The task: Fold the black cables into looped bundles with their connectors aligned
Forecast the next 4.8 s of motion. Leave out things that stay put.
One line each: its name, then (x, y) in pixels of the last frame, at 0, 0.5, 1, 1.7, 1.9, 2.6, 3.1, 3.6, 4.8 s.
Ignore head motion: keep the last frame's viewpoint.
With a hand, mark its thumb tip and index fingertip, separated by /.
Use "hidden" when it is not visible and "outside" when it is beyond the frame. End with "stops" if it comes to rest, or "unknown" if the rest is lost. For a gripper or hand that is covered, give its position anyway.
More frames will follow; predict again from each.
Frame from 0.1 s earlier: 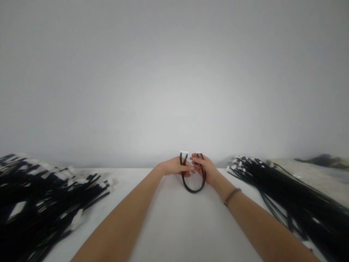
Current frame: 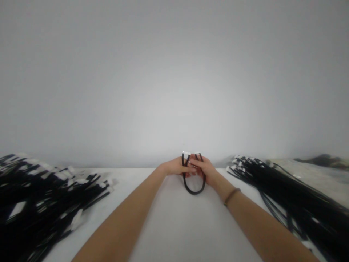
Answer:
black multi-wire cable with white connectors: (195, 193) (195, 194) (195, 194) (202, 203) (207, 207) (192, 215) (194, 219) (198, 223) (198, 228)
left hand: (196, 171)/(195, 174) (199, 172)/(196, 175) (199, 172)/(198, 174) (172, 182)/(197, 166) (170, 162)/(191, 166) (183, 159)/(186, 160) (183, 161)/(185, 163) stops
right hand: (191, 161)/(191, 159) (191, 162)/(191, 163) (190, 162)/(191, 163) (189, 164)/(192, 171) (190, 167)/(193, 174) (191, 158)/(185, 161) (190, 159)/(187, 161) (189, 163)/(187, 165) (189, 164)/(188, 167)

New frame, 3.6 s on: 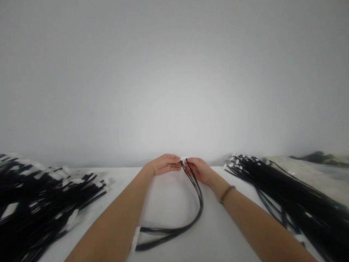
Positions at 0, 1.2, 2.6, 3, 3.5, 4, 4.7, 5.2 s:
black multi-wire cable with white connectors: (195, 220) (195, 225) (196, 228) (195, 227) (197, 225) (195, 225) (195, 230) (195, 228)
right hand: (186, 161)/(185, 164) (186, 162)/(186, 166) (185, 167)/(181, 169) (184, 166)/(180, 169) (184, 168)/(181, 170) (183, 166)/(179, 169) (183, 173)/(178, 171) (182, 172)/(178, 172)

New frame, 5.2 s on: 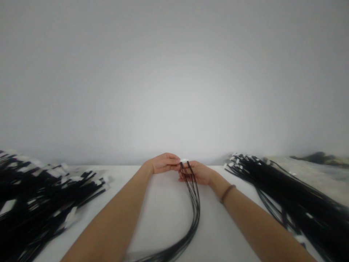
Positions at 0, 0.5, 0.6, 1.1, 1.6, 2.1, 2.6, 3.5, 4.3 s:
black multi-wire cable with white connectors: (194, 228) (191, 229) (191, 228) (184, 188) (170, 170) (163, 149) (164, 129) (178, 130) (184, 136)
left hand: (180, 162)/(180, 165) (182, 161)/(184, 162) (183, 161)/(185, 163) (172, 150)/(171, 151) (148, 138)/(146, 141) (146, 95)/(141, 96) (148, 53)/(136, 54) (175, 64)/(165, 56) (193, 79)/(185, 71)
right hand: (182, 171)/(178, 171) (180, 172)/(178, 171) (179, 171)/(177, 172) (180, 178)/(179, 177) (182, 194)/(177, 196) (175, 201)/(175, 206) (168, 189)/(167, 199) (169, 182)/(168, 190) (169, 182)/(168, 188)

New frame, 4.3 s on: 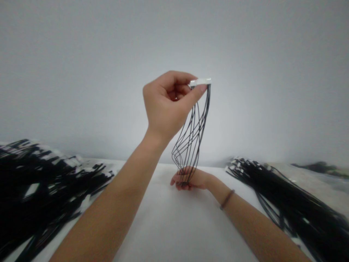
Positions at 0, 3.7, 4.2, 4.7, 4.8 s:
right hand: (174, 178)/(173, 185) (43, 175)/(61, 172) (219, 166)/(221, 166) unknown

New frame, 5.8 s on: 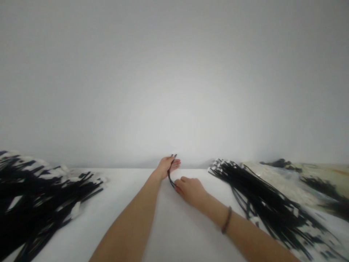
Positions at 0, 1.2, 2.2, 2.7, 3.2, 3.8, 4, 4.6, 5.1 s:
black multi-wire cable with white connectors: (170, 179) (185, 177) (169, 177) (174, 179) (172, 183) stops
left hand: (177, 157)/(178, 159) (166, 153)/(168, 154) (171, 155)/(172, 156) (167, 159)/(170, 152) (173, 159)/(173, 157) stops
right hand: (178, 188)/(179, 187) (207, 167)/(208, 169) (173, 160)/(173, 165) (179, 163)/(178, 160) (176, 163)/(175, 158) (175, 165)/(173, 162) stops

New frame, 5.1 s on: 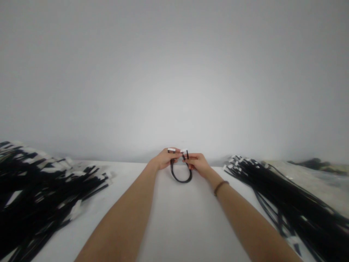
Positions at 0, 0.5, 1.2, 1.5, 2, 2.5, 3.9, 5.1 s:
black multi-wire cable with white connectors: (182, 181) (188, 186) (189, 185) (189, 185) (189, 185) (186, 183) (178, 175) (176, 179)
left hand: (183, 155)/(183, 154) (189, 155)/(191, 154) (192, 156)/(196, 156) (192, 156)/(195, 157) (192, 157)/(193, 159) (194, 153)/(195, 158) (190, 146)/(183, 149) (184, 154)/(183, 153)

